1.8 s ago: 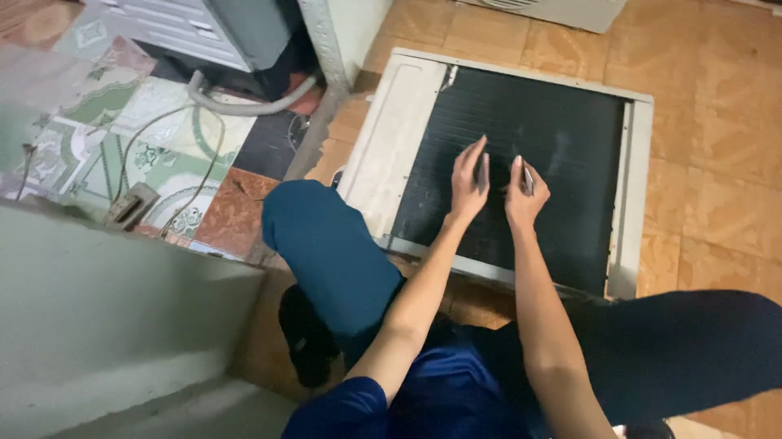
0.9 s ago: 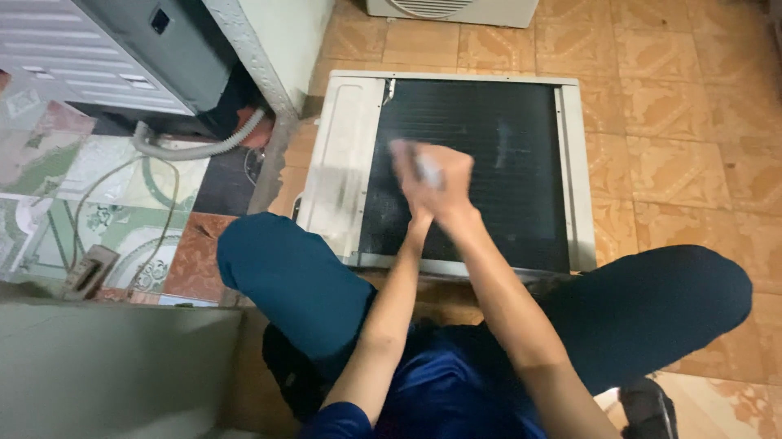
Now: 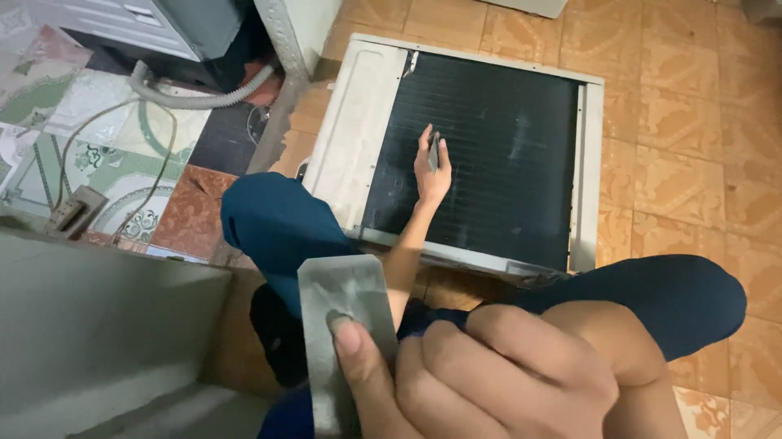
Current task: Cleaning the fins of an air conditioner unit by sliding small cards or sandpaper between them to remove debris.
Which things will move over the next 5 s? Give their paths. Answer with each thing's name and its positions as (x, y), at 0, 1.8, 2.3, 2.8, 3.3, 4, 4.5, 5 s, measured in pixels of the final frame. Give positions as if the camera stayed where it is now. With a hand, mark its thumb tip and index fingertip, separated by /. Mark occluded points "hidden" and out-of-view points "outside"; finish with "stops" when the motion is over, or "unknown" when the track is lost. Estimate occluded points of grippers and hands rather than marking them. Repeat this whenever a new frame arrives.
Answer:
plain gray card strip: (434, 151) (437, 156) (439, 161) (463, 167) (464, 178) (461, 171) (458, 167) (451, 172)
gray card strip with white and blue label: (351, 360) (534, 279) (612, 161) (495, 167) (506, 161) (522, 164) stops
left hand: (445, 143)/(432, 126) (446, 147)/(435, 130) (450, 147)/(440, 133) (451, 158)/(463, 133) (463, 151)/(453, 133) (460, 177)/(472, 152) (452, 175)/(458, 158) (453, 169)/(464, 156)
right hand: (347, 310)/(359, 349) (627, 284)/(563, 227) (609, 141)/(611, 151) (493, 188)/(507, 149) (485, 167)/(525, 148) (511, 161)/(543, 155) (506, 162)/(535, 156) (505, 162)/(533, 155)

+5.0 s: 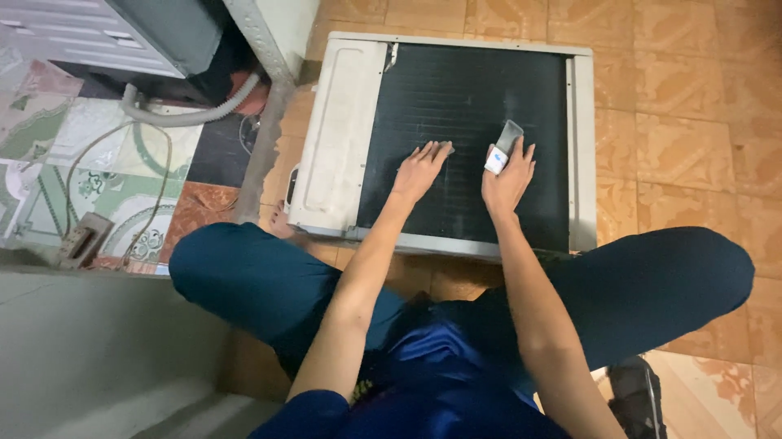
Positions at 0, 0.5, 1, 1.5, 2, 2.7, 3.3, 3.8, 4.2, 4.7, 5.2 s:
plain gray card strip: (439, 159) (432, 164) (432, 167) (434, 163) (440, 113) (460, 100) (421, 105) (409, 104) (412, 111) (422, 124) (437, 129)
gray card strip with white and blue label: (503, 148) (506, 145) (500, 145) (502, 149) (489, 130) (500, 124) (530, 115) (534, 128) (519, 128) (512, 117) (567, 137)
left hand: (440, 156)/(450, 141) (411, 127)/(404, 129) (440, 160)/(413, 153) (438, 159)/(428, 160) (442, 100)/(426, 104) (452, 128)/(458, 71) (446, 98)/(435, 80) (429, 94)/(424, 81) (432, 100)/(425, 90) (442, 119)/(435, 110) (455, 128)/(454, 124)
right hand: (492, 144)/(520, 134) (495, 144)/(525, 131) (494, 157)/(515, 131) (490, 136)/(497, 141) (474, 128)/(479, 143) (485, 122)/(487, 137) (500, 116)/(506, 119) (523, 143)/(537, 139) (504, 139)/(535, 142) (506, 141)/(530, 134) (590, 116)/(572, 113)

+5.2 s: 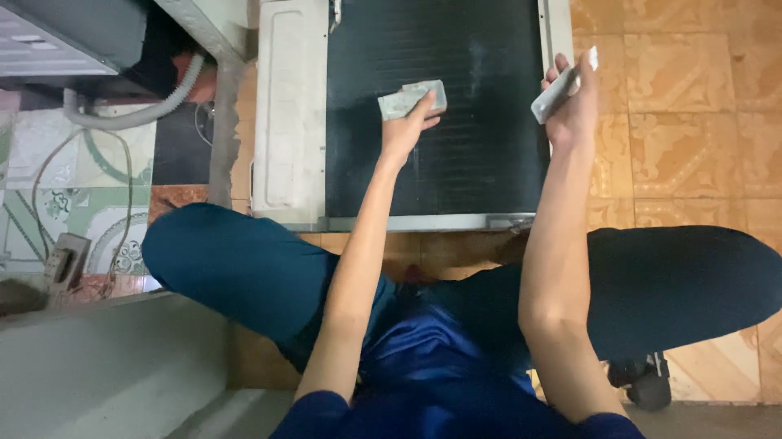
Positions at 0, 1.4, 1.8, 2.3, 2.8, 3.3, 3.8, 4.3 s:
plain gray card strip: (412, 100) (457, 87) (455, 88) (458, 91) stops
gray card strip with white and blue label: (563, 85) (562, 103) (562, 104) (562, 107) (511, 109) (505, 103) (503, 103) (493, 100)
left hand: (433, 96)/(432, 89) (464, 98)/(463, 88) (465, 98)/(461, 86) (464, 100)/(460, 89) (466, 106)/(456, 93) stops
right hand: (589, 57)/(567, 54) (555, 98)/(560, 86) (554, 98)/(562, 87) (554, 101)/(562, 91) (495, 108)/(502, 109) (489, 105)/(497, 114) (488, 104)/(495, 118) (478, 109)/(493, 119)

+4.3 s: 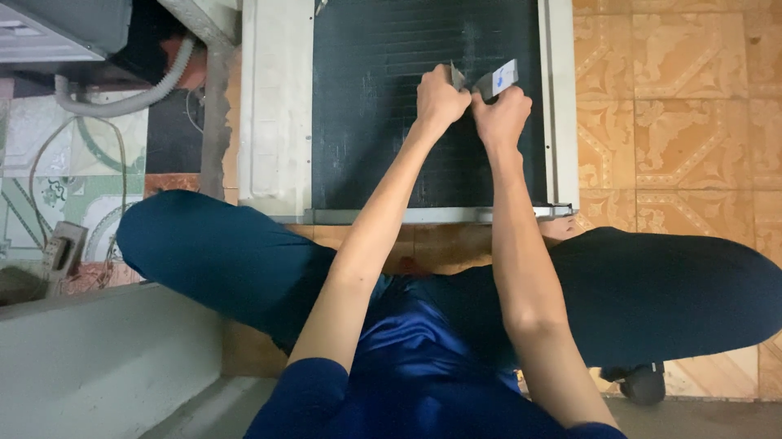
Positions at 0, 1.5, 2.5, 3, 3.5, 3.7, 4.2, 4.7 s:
plain gray card strip: (457, 77) (456, 76) (456, 75) (443, 68) (399, 72) (425, 78) (454, 76) (454, 77)
gray card strip with white and blue label: (494, 83) (512, 91) (503, 88) (613, 169) (663, 84) (697, 26) (534, 104) (529, 106)
left hand: (461, 93)/(452, 79) (461, 93)/(452, 78) (463, 94)/(452, 78) (453, 79)/(445, 66) (429, 77)/(408, 68) (438, 79)/(435, 64) (466, 82)/(464, 68) (464, 82)/(464, 70)
right hand: (478, 94)/(494, 103) (493, 96)/(511, 90) (483, 92)/(495, 89) (556, 192)/(575, 165) unknown

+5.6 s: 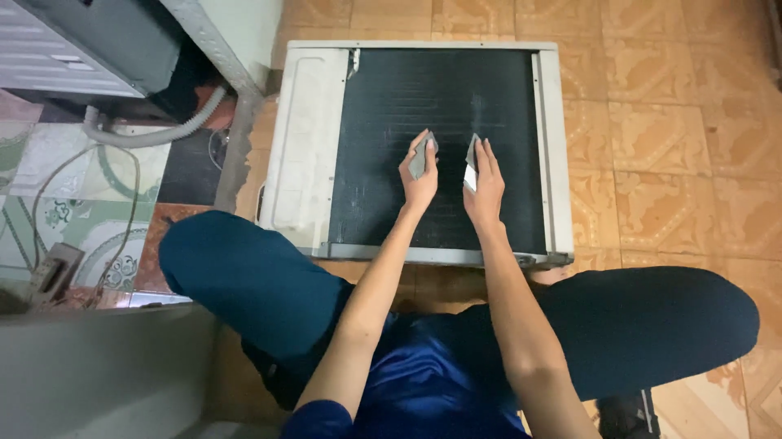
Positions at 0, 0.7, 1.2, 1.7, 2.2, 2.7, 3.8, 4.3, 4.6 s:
plain gray card strip: (420, 156) (435, 149) (456, 140) stops
gray card strip with white and blue label: (472, 163) (530, 156) (517, 162) (507, 161) (502, 157) (503, 160) (508, 159) (502, 157) (494, 155)
left hand: (432, 142)/(429, 128) (449, 145)/(448, 135) (468, 143)/(464, 137) (469, 142)/(464, 136) (469, 143)/(462, 135) stops
right hand: (470, 173)/(476, 136) (506, 157)/(533, 152) (498, 167)/(504, 168) (489, 167)/(495, 170) (484, 167)/(495, 173) (485, 167)/(492, 172) (489, 165)/(493, 167) (483, 165)/(494, 171) (479, 168)/(489, 173)

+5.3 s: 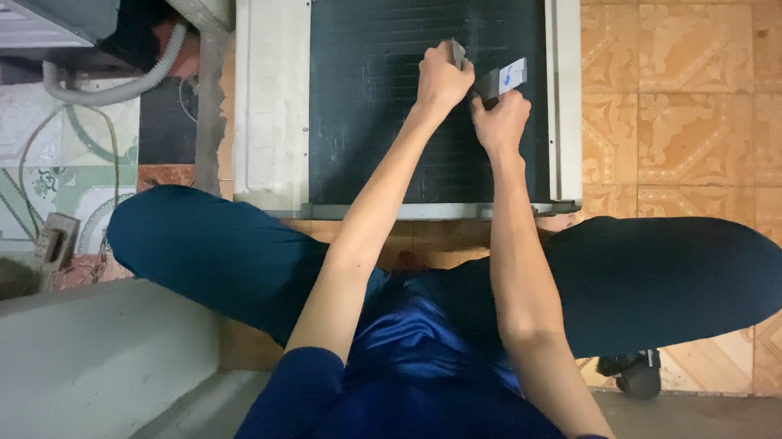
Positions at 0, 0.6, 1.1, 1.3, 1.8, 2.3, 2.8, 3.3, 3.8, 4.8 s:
gray card strip with white and blue label: (499, 82) (500, 79) (500, 72) (498, 69) (497, 72) (498, 73) (507, 76) (530, 80) (525, 87) (509, 96)
left hand: (466, 64)/(456, 51) (466, 56)/(456, 45) (468, 53)/(459, 41) (468, 68)/(460, 54) (466, 76)/(460, 66) (467, 76)/(458, 68) (467, 79)/(460, 71) (467, 79)/(462, 75) (458, 66)/(448, 55) (462, 67)/(450, 56)
right hand: (478, 99)/(491, 106) (479, 97)/(490, 103) (477, 93)/(488, 97) (479, 90)/(488, 99) (480, 86)/(492, 96) (480, 90)/(492, 91) (486, 93)/(494, 99) (505, 83)/(511, 92) (499, 91)/(505, 96) (485, 102)/(496, 98)

